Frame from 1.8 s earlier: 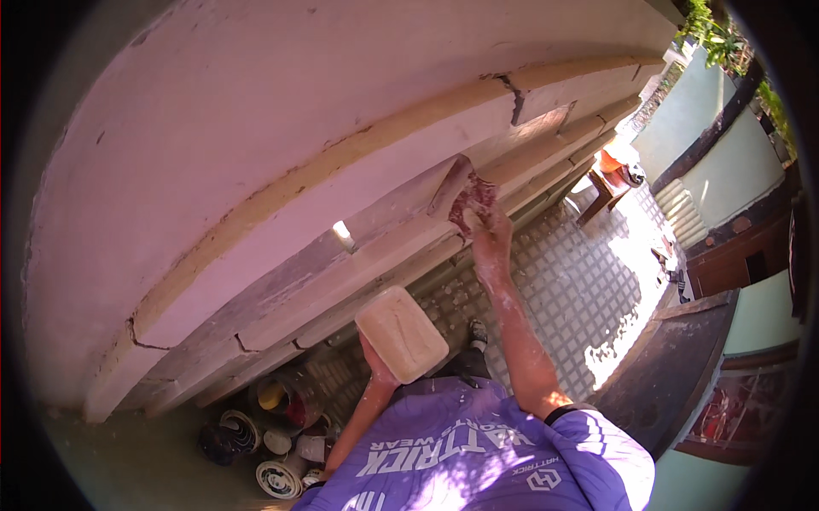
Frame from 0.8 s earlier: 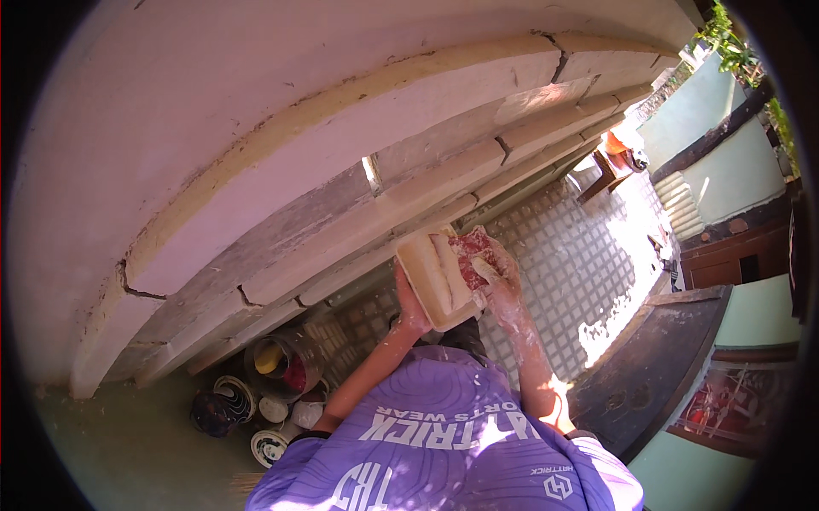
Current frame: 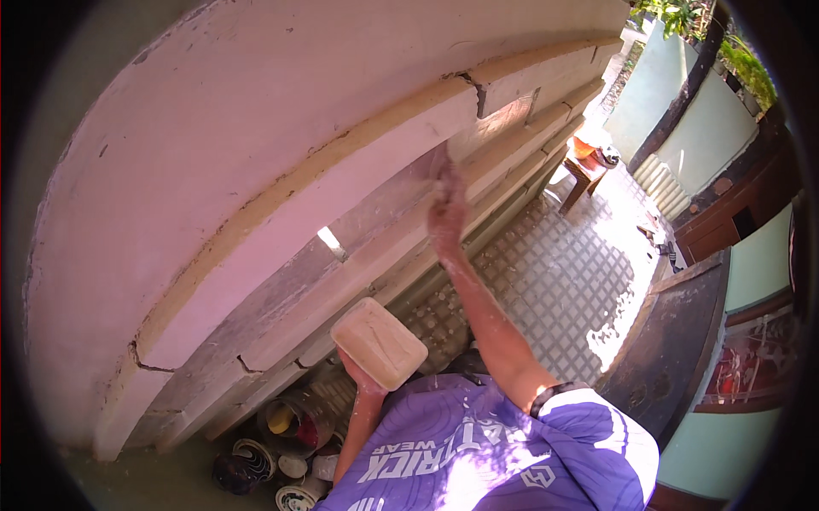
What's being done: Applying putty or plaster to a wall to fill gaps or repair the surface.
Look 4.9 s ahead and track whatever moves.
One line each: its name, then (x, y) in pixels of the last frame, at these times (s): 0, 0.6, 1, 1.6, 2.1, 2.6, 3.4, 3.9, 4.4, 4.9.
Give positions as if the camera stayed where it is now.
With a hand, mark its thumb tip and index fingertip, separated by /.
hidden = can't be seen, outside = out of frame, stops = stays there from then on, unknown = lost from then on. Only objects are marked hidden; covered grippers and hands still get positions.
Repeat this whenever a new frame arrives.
rectangular plastic putty tub: (379, 344) (365, 360) (367, 363) (363, 367) (359, 362) (372, 357) (406, 342) (411, 350) (404, 355) (368, 375)
red putty scraper: (447, 175) (399, 204) (429, 176) (414, 190) (438, 172) (449, 160) (442, 188) (435, 203) (417, 215) (352, 261)
left hand: (336, 340)/(363, 316) (321, 357)/(345, 332) (323, 359)/(345, 336) (320, 363)/(340, 340) (318, 358)/(339, 335) (332, 355)/(356, 328) (365, 345)/(392, 314) (373, 357)/(393, 325) (363, 367)/(388, 330) (324, 376)/(356, 348)
right hand: (443, 200)/(452, 160) (405, 239)/(402, 190) (428, 195)/(435, 149) (409, 219)/(409, 195) (433, 200)/(442, 154) (443, 182)/(456, 138) (443, 229)/(448, 178) (445, 240)/(444, 196) (433, 257)/(429, 209) (381, 288)/(355, 256)

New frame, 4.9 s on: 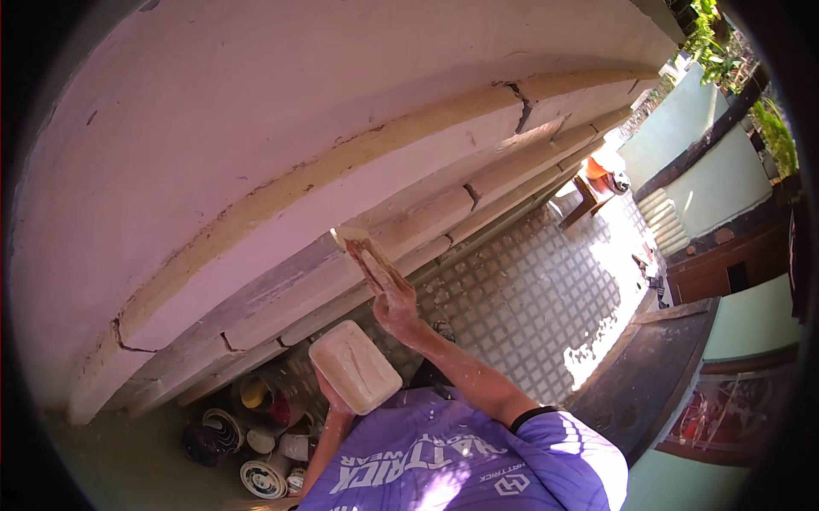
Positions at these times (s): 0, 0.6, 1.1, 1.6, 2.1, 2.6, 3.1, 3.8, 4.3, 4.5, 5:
rectangular plastic putty tub: (354, 367) (332, 372) (343, 362) (355, 352) (363, 342) (356, 346) (361, 331) (358, 340) (351, 346) (339, 355) (341, 358)
red putty scraper: (362, 253) (459, 215) (368, 247) (502, 165) (486, 177) (487, 181) (390, 318) (359, 343) (398, 321) (469, 267) (358, 247)
left hand: (310, 361)/(347, 337) (289, 358)/(325, 341) unknown
right hand: (387, 285)/(368, 250) (451, 255)/(461, 212) (390, 277)/(367, 246) (490, 190)/(501, 150) (477, 205)/(490, 161) (468, 210)/(488, 169) (407, 329)/(412, 296) (367, 355)/(362, 319) (407, 338)/(403, 309) (464, 287)/(473, 259) (375, 285)/(370, 240)

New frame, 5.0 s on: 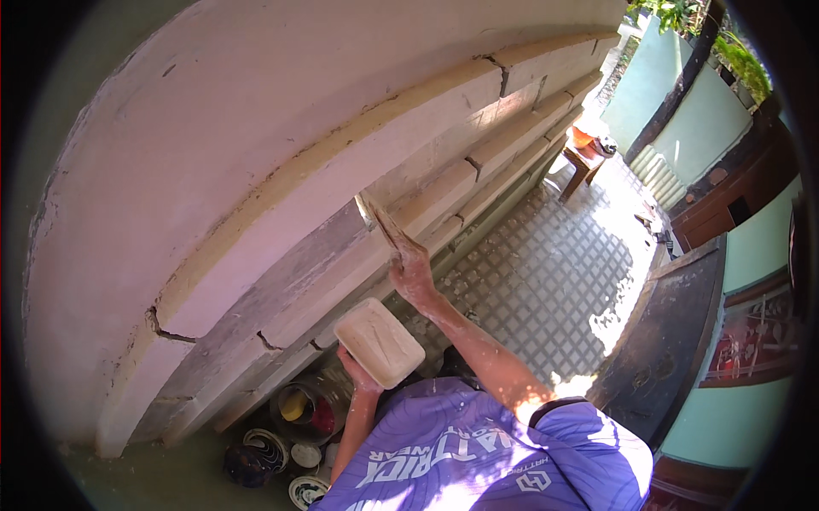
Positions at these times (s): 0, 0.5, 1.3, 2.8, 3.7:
rectangular plastic putty tub: (379, 342) (376, 348) hidden (429, 342) (402, 368)
red putty scraper: (381, 221) (388, 216) (470, 176) (389, 220) (403, 201)
right hand: (402, 256)/(391, 210) (402, 253)/(389, 208) (453, 200)/(468, 154) (418, 252)/(398, 216) (407, 229)/(394, 185)

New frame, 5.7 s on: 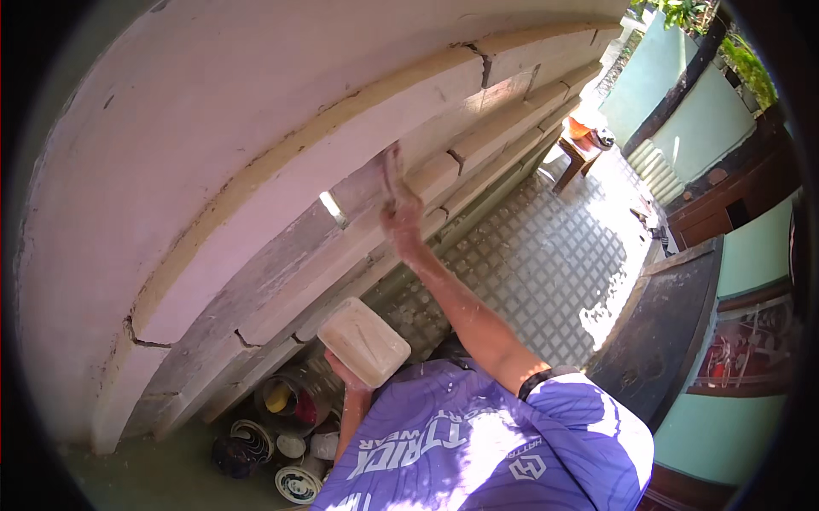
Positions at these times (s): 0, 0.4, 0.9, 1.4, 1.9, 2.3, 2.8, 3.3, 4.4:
rectangular plastic putty tub: (363, 342) (368, 337) (365, 343) (356, 346) (348, 353) (351, 352) (354, 353) (365, 320) (375, 324)
red putty scraper: (393, 172) (436, 165) (447, 173) (440, 183) (447, 167) (396, 208) (381, 204) (440, 157) (370, 316)
left hand: (323, 348)/(345, 318) (323, 354)/(343, 320) (323, 356)/(344, 321) (317, 355)/(336, 324) (313, 363)/(331, 332) (315, 362)/(333, 332) (317, 359)/(335, 328) (324, 336)/(348, 303) (332, 330)/(360, 301)
right hand: (399, 199)/(395, 149) (423, 216)/(423, 162) (429, 201)/(439, 152) (426, 202)/(423, 168) (435, 181)/(444, 157) (409, 222)/(409, 197) (403, 216)/(401, 189) (440, 163)/(444, 144) (379, 314)/(370, 297)

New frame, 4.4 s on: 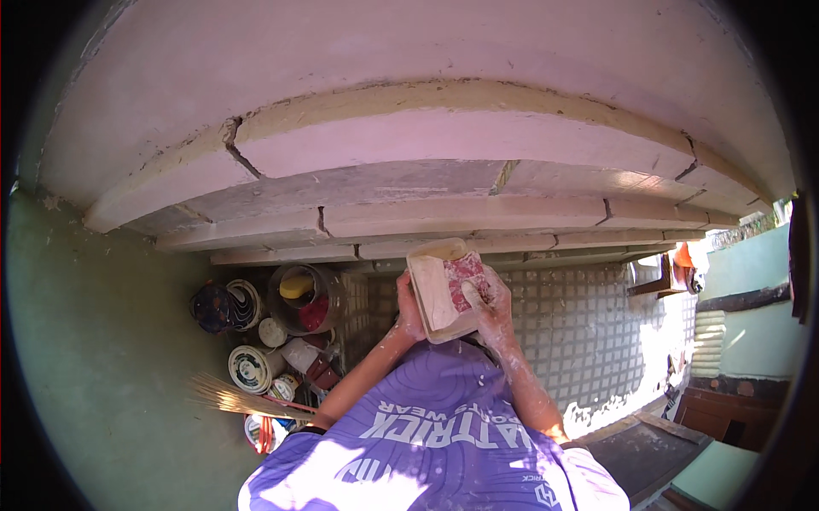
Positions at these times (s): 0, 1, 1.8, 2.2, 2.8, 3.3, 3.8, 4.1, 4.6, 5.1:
rectangular plastic putty tub: (445, 290) (441, 280) (419, 284) (411, 282) (427, 289) (415, 285) (410, 286) (416, 282) (426, 282) (438, 285)
red putty scraper: (454, 282) (481, 276) (467, 284) (451, 295) (476, 304) (576, 243) (573, 221) (547, 183) (580, 184) (637, 194)
left hand: (406, 268)/(447, 261) (400, 261)/(439, 246) (380, 266)/(422, 254) (375, 257)/(416, 251) (399, 262)/(444, 261) (377, 259)/(421, 253) (371, 263)/(413, 252) (380, 258)/(419, 248) (378, 262)/(417, 252) (396, 266)/(437, 255)
right hand: (464, 286)/(466, 267) (489, 283)/(492, 267) (471, 294)/(480, 271) (452, 304)/(463, 285) (475, 312)/(487, 299) (566, 249)/(583, 241) (547, 233)/(582, 201) (534, 202)/(560, 168) (554, 197)/(596, 172) (612, 206)/(642, 185)

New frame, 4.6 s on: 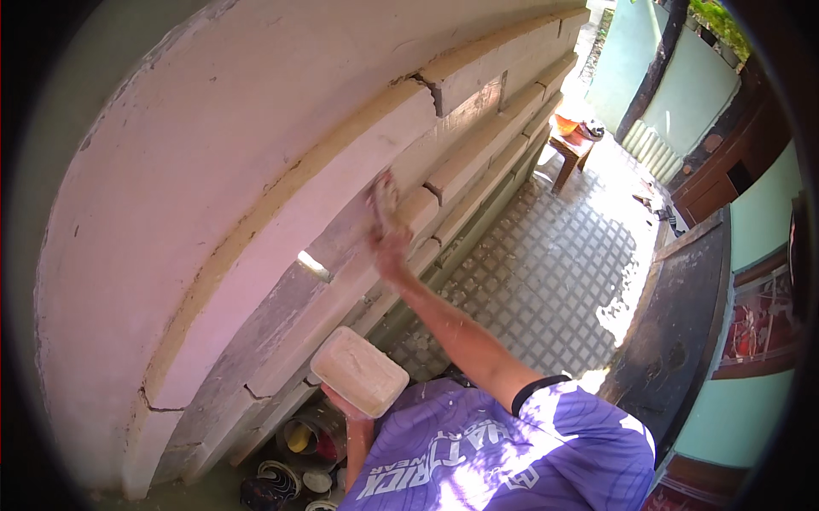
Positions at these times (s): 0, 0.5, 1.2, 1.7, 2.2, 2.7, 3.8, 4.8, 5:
rectangular plastic putty tub: (358, 372) (367, 367) (368, 372) (373, 367) (387, 363) (370, 389) (343, 394) (364, 376) (369, 378)
red putty scraper: (384, 201) (441, 150) (452, 137) (492, 105) (412, 205) (344, 267) (404, 236) (370, 255) (458, 160)
left hand: (315, 388)/(330, 360) (325, 383)/(348, 347) (326, 388)/(349, 348) (332, 378)/(355, 341) (347, 371)/(370, 339) (328, 399)/(350, 369) (301, 392)/(337, 365) (322, 387)/(351, 352) (325, 392)/(350, 360)
right hand: (378, 229)/(383, 181) (433, 181)/(436, 140) (447, 160)/(451, 122) (487, 123)/(499, 108) (414, 227)/(419, 187) (353, 286)/(343, 257) (400, 245)/(391, 213) (394, 259)/(371, 228) (461, 176)/(464, 154)

